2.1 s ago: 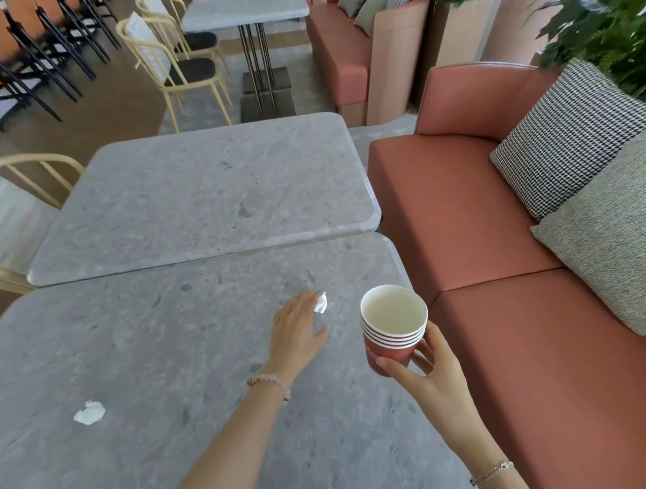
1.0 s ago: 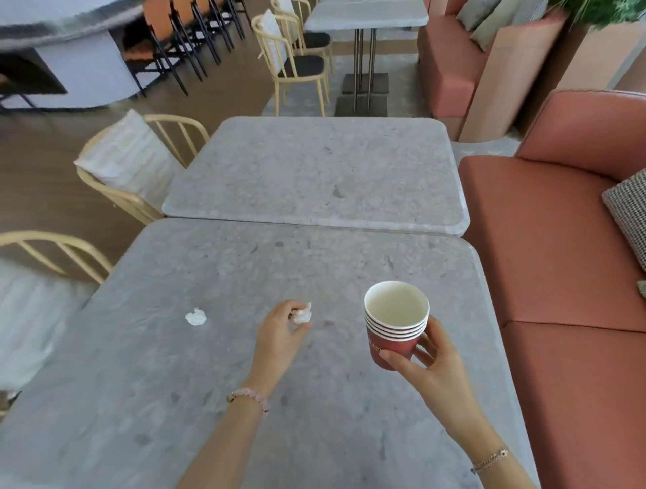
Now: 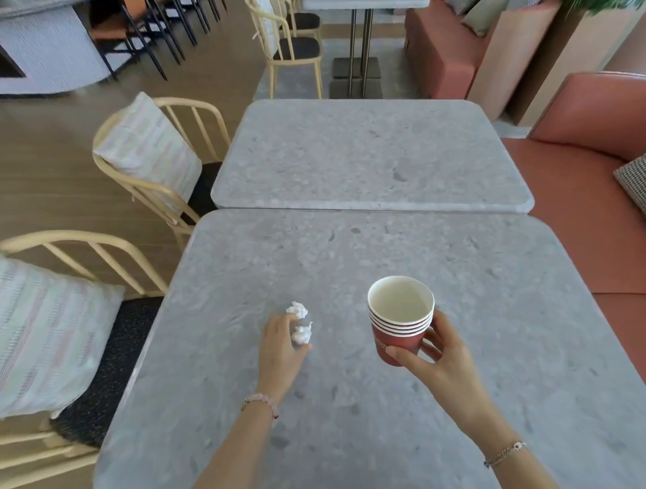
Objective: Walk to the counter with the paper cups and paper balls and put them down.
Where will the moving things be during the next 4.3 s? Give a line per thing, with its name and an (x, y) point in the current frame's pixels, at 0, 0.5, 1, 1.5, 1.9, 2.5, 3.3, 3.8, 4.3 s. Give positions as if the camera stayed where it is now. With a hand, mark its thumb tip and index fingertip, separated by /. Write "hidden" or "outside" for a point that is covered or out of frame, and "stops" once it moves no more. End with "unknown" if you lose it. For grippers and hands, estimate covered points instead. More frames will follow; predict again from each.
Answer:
stack of red paper cups: (400, 320) (391, 309) (385, 308) (390, 307) (406, 295) (438, 303) (375, 359) outside hidden
crumpled white paper ball: (302, 334) (305, 327) (300, 328) (298, 323) (304, 294) (317, 315) (239, 483) hidden hidden
crumpled white paper ball: (297, 310) (301, 313) (298, 322) (296, 318) (298, 288) (310, 305) (219, 462) hidden hidden
left hand: (307, 345)/(298, 324) (316, 337)/(304, 297) (305, 340)/(301, 318) (303, 332)/(301, 315) (316, 304)/(307, 279) (332, 325)/(319, 300) (277, 474)/(230, 456) unknown
right hand: (387, 356)/(405, 312) (380, 344)/(397, 301) (374, 342)/(391, 299) (377, 341)/(396, 297) (391, 329)/(410, 283) (417, 340)/(442, 293) (373, 420)/(372, 337) outside unknown

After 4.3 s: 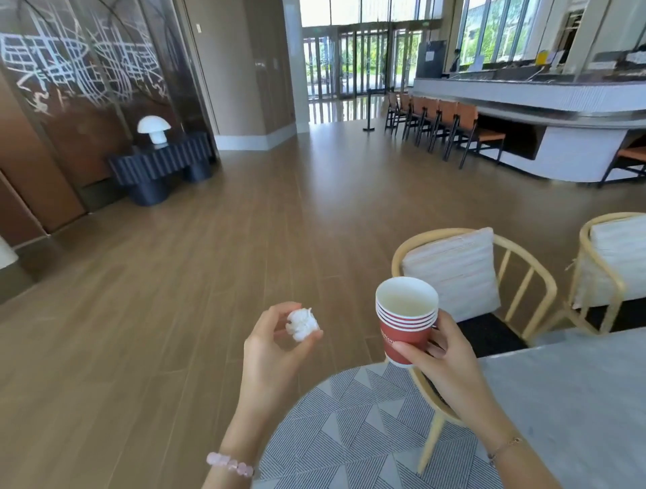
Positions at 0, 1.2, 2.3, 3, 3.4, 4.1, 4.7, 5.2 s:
stack of red paper cups: (406, 320) (349, 182) (419, 137) (495, 126) (539, 119) (636, 106) outside outside
crumpled white paper ball: (303, 325) (309, 179) (393, 132) (474, 119) (519, 112) (611, 100) outside outside
crumpled white paper ball: (298, 321) (307, 178) (392, 131) (474, 118) (519, 111) (611, 99) outside outside
left hand: (319, 335)/(308, 311) (316, 184)/(311, 173) (396, 136)/(396, 128) (476, 122)/(478, 116) (521, 115)/(523, 109) (613, 103)/(615, 96) outside outside
right hand: (395, 349)/(409, 305) (343, 192)/(352, 178) (411, 143)/(422, 136) (486, 131)/(498, 126) (530, 124)/(544, 118) (624, 111)/(640, 105) outside outside

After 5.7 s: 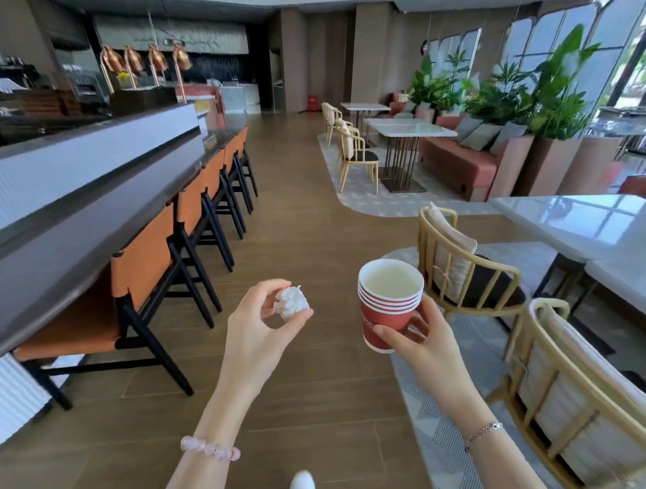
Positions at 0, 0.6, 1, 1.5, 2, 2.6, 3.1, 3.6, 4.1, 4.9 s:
stack of red paper cups: (390, 305) (328, 184) (316, 160) (311, 138) (304, 123) (304, 115) (303, 110) (296, 106) (293, 102) (283, 99)
crumpled white paper ball: (292, 302) (282, 178) (282, 156) (284, 136) (282, 118) (287, 112) (288, 108) (284, 104) (283, 101) (274, 97)
crumpled white paper ball: (287, 298) (279, 176) (280, 155) (283, 135) (281, 117) (286, 111) (287, 108) (284, 103) (282, 100) (274, 96)
left hand: (311, 312)/(299, 288) (291, 184)/(285, 171) (289, 159)/(285, 151) (289, 139)/(285, 132) (286, 120)/(284, 115) (290, 114)/(288, 109) (291, 110)/(289, 106) (287, 105)/(285, 102) (285, 102)/(283, 99) (276, 98)/(275, 95)
right hand: (374, 331)/(396, 293) (320, 195)/(332, 179) (310, 168)/(319, 158) (307, 145)/(312, 136) (300, 128)/(306, 122) (301, 118)/(305, 113) (301, 114)/(304, 109) (294, 109)/(297, 105) (291, 105)/(293, 101) (282, 101)/(284, 98)

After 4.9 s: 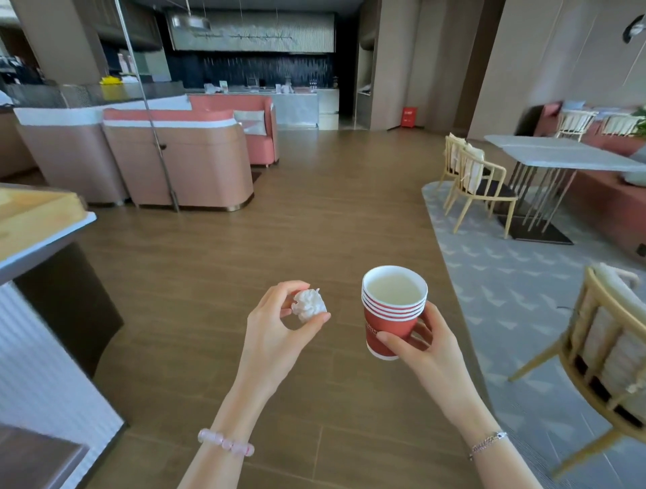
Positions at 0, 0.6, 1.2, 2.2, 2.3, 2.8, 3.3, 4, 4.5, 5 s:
stack of red paper cups: (393, 312) (329, 199) (308, 156) (244, 134) (237, 132) (208, 125) (165, 121) (109, 119) (73, 115) (33, 113)
crumpled white paper ball: (310, 305) (286, 193) (278, 151) (225, 132) (219, 131) (192, 121) (147, 119) (93, 117) (56, 115) (13, 112)
crumpled white paper ball: (305, 301) (283, 191) (277, 150) (223, 131) (218, 130) (190, 120) (146, 118) (92, 117) (54, 114) (11, 112)
left hand: (327, 315)/(316, 290) (295, 199)/(289, 186) (285, 155)/(280, 146) (230, 134)/(225, 128) (224, 133)/(219, 127) (196, 124)/(191, 118) (152, 120)/(146, 116) (98, 119)/(92, 114) (61, 117)/(55, 112) (19, 115)/(12, 109)
right hand: (378, 338)/(397, 301) (322, 211)/(330, 195) (304, 164)/(308, 154) (242, 139)/(243, 132) (236, 137)/(236, 130) (209, 130)/(207, 122) (166, 126)/(163, 120) (110, 124)/(107, 118) (75, 119)/(72, 114) (33, 118)/(31, 112)

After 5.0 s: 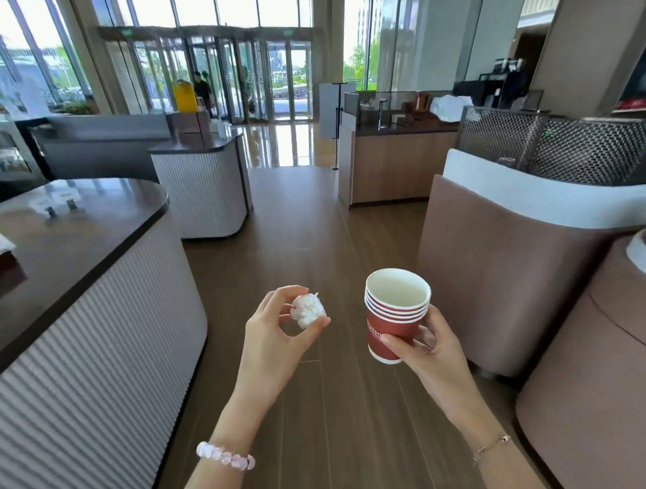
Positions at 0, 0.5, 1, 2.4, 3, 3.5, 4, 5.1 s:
stack of red paper cups: (396, 315) (356, 220) (353, 172) (372, 132) (398, 129) (421, 125) (456, 130) (510, 141)
crumpled white paper ball: (308, 311) (304, 223) (318, 175) (352, 131) (384, 126) (410, 121) (446, 123) (517, 131)
crumpled white paper ball: (303, 307) (302, 219) (316, 171) (351, 129) (383, 124) (410, 120) (446, 122) (519, 132)
left hand: (328, 321)/(314, 295) (316, 223)/(308, 207) (326, 172)/(321, 163) (355, 130)/(353, 124) (385, 125)/(385, 120) (410, 122)/(412, 117) (446, 125)/(447, 119) (514, 137)/(521, 132)
right hand: (380, 343)/(395, 303) (349, 235)/(357, 215) (348, 182)/(354, 169) (367, 137)/(372, 131) (393, 133)/(400, 127) (415, 129)/(422, 124) (450, 133)/(459, 129) (506, 144)/(513, 141)

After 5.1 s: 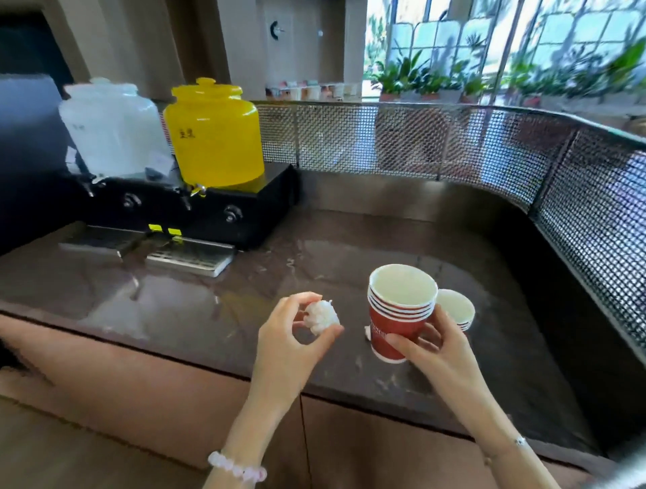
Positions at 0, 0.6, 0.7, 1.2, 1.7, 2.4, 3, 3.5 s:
stack of red paper cups: (401, 312) (430, 300) (432, 300) (447, 298) (444, 292) (459, 272) (471, 272) (457, 293)
crumpled white paper ball: (322, 318) (353, 304) (349, 311) (359, 324) (361, 336) (365, 333) hidden hidden
crumpled white paper ball: (316, 314) (348, 300) (345, 306) (356, 320) (359, 326) (361, 319) hidden hidden
left hand: (340, 328)/(325, 302) (365, 317)/(359, 295) (362, 325)/(357, 303) (369, 335)/(364, 316) (373, 347)/(364, 313) (375, 311)/(367, 284) (393, 292)/(380, 270) (390, 299)/(378, 279)
right hand: (386, 342)/(404, 300) (408, 323)/(435, 289) (410, 324)/(436, 289) (424, 321)/(448, 290) (422, 315)/(447, 283) (439, 292)/(464, 262) (451, 292)/(476, 268) (438, 316)/(463, 290)

